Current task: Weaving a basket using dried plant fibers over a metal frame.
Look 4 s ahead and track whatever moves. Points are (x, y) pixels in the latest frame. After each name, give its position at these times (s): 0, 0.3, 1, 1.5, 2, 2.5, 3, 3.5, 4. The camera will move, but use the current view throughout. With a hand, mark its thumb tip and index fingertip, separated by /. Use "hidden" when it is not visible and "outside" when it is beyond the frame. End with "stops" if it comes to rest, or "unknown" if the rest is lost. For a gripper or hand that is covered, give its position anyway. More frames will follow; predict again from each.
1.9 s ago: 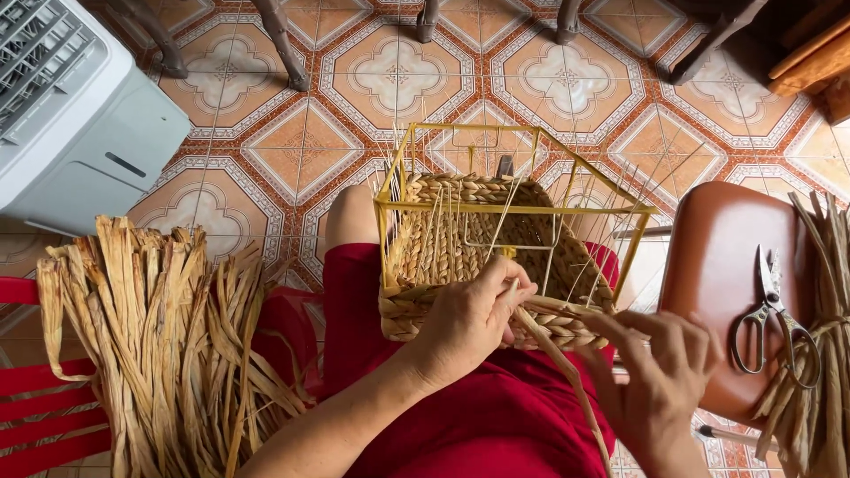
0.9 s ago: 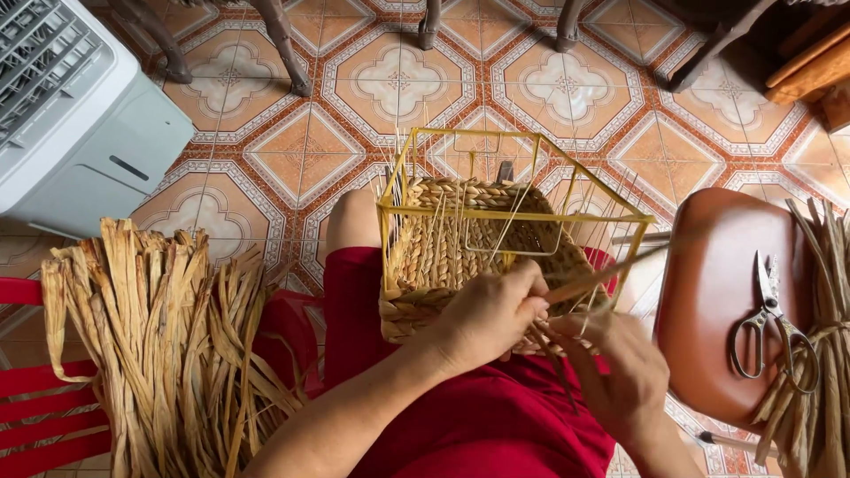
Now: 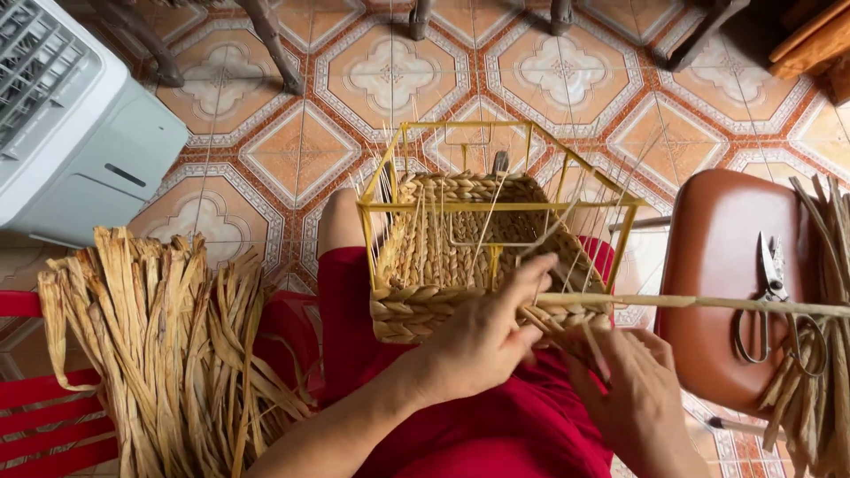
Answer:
long tan dried fiber strand: hidden hidden hidden hidden hidden (200, 320) (244, 293) (644, 350) (716, 358)
left hand: (540, 321)/(547, 260) (569, 317)/(564, 307) (572, 304)/(563, 295) (563, 299)/(570, 279) (240, 296)/(239, 293) (219, 318)/(220, 316) (254, 287)/(268, 293) (490, 348)/(492, 328) (561, 298)/(561, 280)
right hand: (569, 354)/(585, 323) (612, 342)/(621, 314) (582, 315)/(604, 286) (612, 326)/(627, 308) unknown

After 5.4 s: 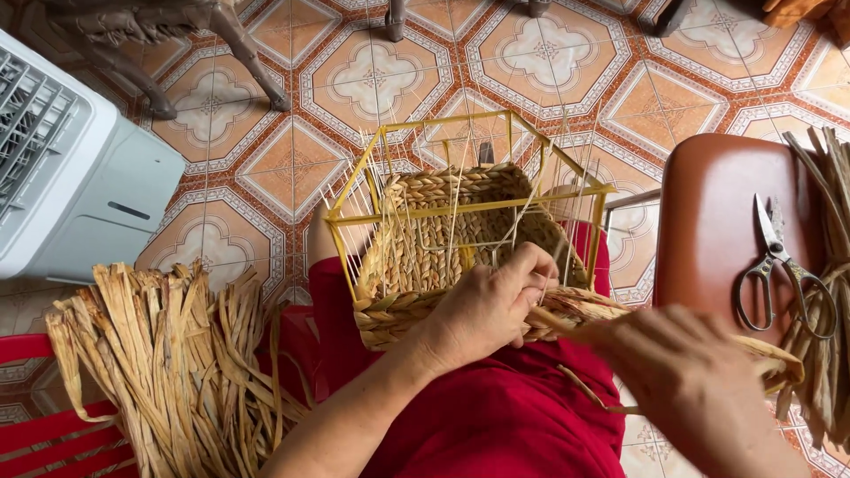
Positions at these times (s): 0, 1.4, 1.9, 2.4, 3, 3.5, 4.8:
woven basket on yellow metal frame: (467, 239) (461, 235) (462, 242) (460, 241) (452, 240) (458, 242) (446, 246)
long tan dried fiber strand: (704, 337) (652, 364) (757, 349) (722, 310) (775, 218) (680, 320) (771, 233)
left hand: (543, 288)/(543, 275) (531, 286)/(525, 270) (586, 321)/(575, 296) (572, 302)/(559, 288) (559, 273)/(550, 274) (559, 275)/(560, 276) (594, 279)/(585, 274)
right hand: (597, 358)/(590, 327) (636, 308)/(645, 285) (606, 316)/(607, 289) (588, 305)/(593, 281) (589, 257)/(582, 247) (626, 273)/(610, 259) outside

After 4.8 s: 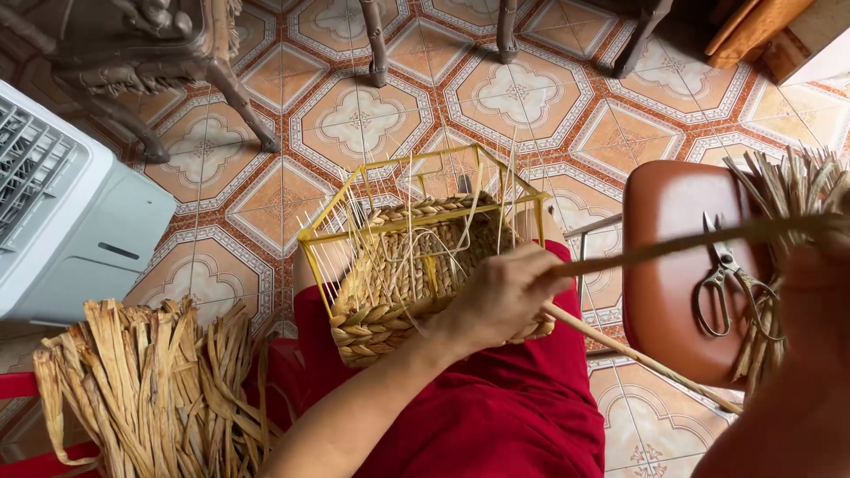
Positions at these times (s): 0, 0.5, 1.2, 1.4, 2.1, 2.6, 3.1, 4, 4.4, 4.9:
long tan dried fiber strand: (711, 236) (512, 167) (516, 170) (514, 170) (491, 181) (509, 172) (516, 367) (393, 270) (429, 320) (353, 323)
left hand: (565, 286)/(557, 283) (528, 267)/(536, 283) (512, 281)/(535, 266) (514, 270)/(526, 245) (518, 292)/(524, 270) (472, 374)/(471, 388) (435, 398)/(434, 410) (441, 273)/(484, 300) (533, 275)/(529, 257) (487, 311)/(453, 251)
right hand: (806, 187)/(786, 176) (566, 312)/(569, 300) (549, 272)/(551, 246) (553, 285)/(548, 247) (541, 296)/(546, 256) (532, 304)/(530, 281) (609, 290)/(585, 251) (535, 294)/(527, 270) (555, 282)/(554, 274) (526, 283)/(515, 263)

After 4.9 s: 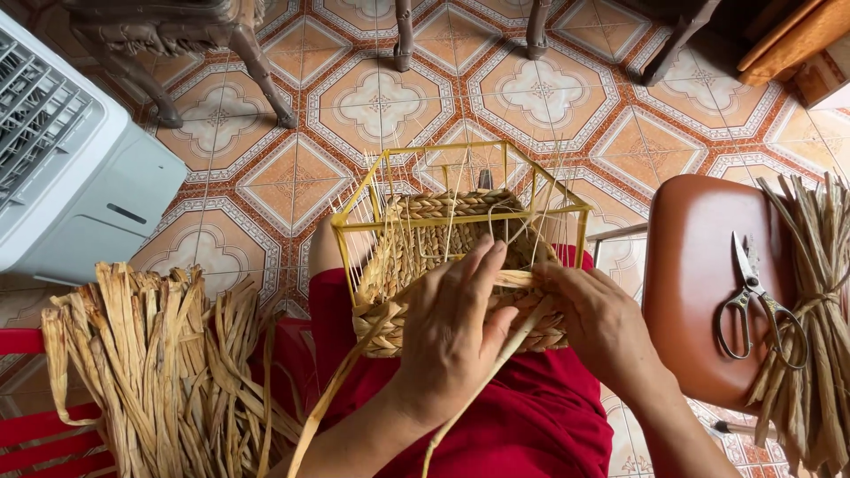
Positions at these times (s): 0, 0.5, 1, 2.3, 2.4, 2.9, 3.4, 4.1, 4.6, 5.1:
long tan dried fiber strand: (385, 316) (356, 351) (368, 348) (498, 340) (515, 318) (408, 263) (510, 327) (432, 293) (385, 364) (419, 392)
left hand: (522, 315)/(499, 251) (492, 318)/(492, 298) (489, 284)/(512, 275) (491, 341)/(480, 292) (489, 345)/(494, 293) (443, 318)/(439, 283) (511, 292)/(516, 275) (462, 304)/(450, 273) (471, 347)/(483, 296) (408, 272)/(454, 269)
right hand: (557, 290)/(547, 267) (565, 286)/(563, 269) (546, 296)/(544, 278) (544, 282)/(550, 266) (549, 282)/(561, 255) (519, 297)/(518, 277) (552, 294)/(549, 275) (513, 292)/(515, 283) (544, 297)/(545, 289) (504, 297)/(503, 280)

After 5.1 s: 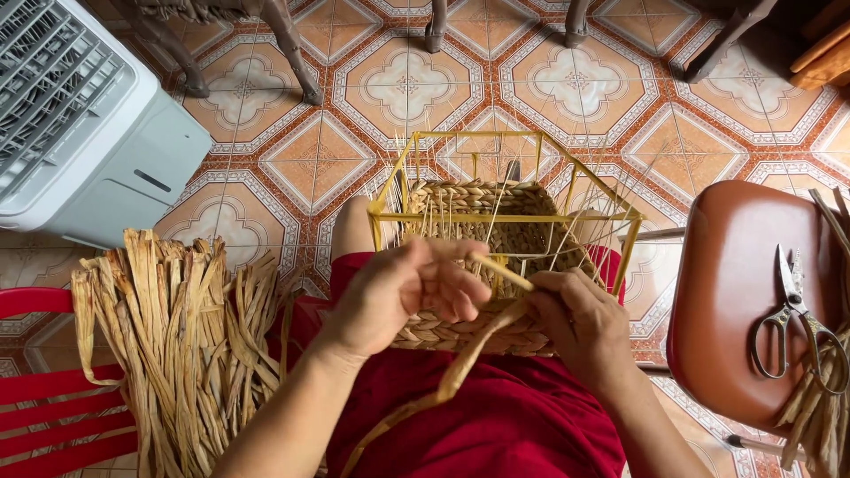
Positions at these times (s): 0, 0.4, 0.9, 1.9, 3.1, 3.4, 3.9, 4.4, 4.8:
long tan dried fiber strand: (445, 388) (469, 396) (470, 395) (470, 393) (441, 261) (453, 257) (421, 280) (399, 277) (457, 249)
left hand: (447, 266)/(492, 266) (540, 301)/(532, 290) (510, 319)/(531, 290) (477, 307)/(485, 286) (485, 348)/(492, 323) (485, 332)/(485, 312) (494, 284)/(495, 290) (483, 276)/(477, 281) (474, 276)/(462, 280)
right hand: (535, 297)/(536, 281) (557, 301)/(556, 290) (542, 296)/(534, 283) (536, 289)/(540, 285) (522, 292)/(532, 281) (524, 303)/(520, 277) (511, 311)/(510, 284) (509, 272)/(510, 249) (526, 298)/(533, 280)

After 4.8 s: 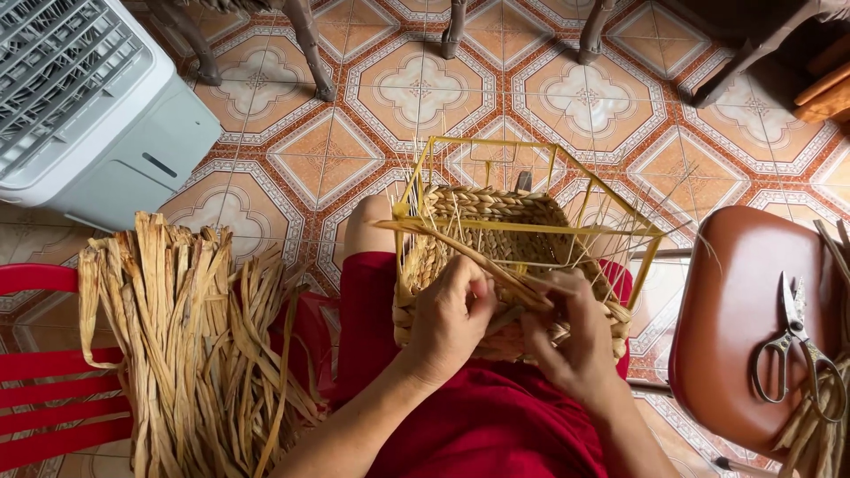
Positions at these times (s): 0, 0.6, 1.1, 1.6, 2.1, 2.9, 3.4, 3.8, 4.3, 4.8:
woven basket on yellow metal frame: (511, 255) (514, 254) (512, 253) (504, 250) (516, 247) (511, 244) (508, 247) (510, 245) (492, 242) (510, 245)
long tan dried fiber strand: (471, 255) (662, 322) (590, 288) (439, 298) (384, 297) (357, 374) (422, 348) (473, 327) (486, 309) (442, 358)
left hand: (487, 282)/(476, 286) (497, 310)/(478, 291) (462, 318)/(453, 302) (412, 302)/(414, 292) (431, 367)/(417, 319) (461, 298)/(467, 281) (503, 331)/(503, 319) (458, 292)/(452, 268) (459, 332)/(452, 326) (264, 266)/(269, 272)
right hand: (538, 306)/(548, 289) (616, 302)/(612, 288) (695, 315)/(680, 299) (567, 326)/(576, 286) (572, 322)/(575, 288) (501, 296)/(502, 279) (507, 286)/(505, 271) (497, 293)/(491, 280) (504, 279)/(515, 275) (600, 290)/(601, 278)

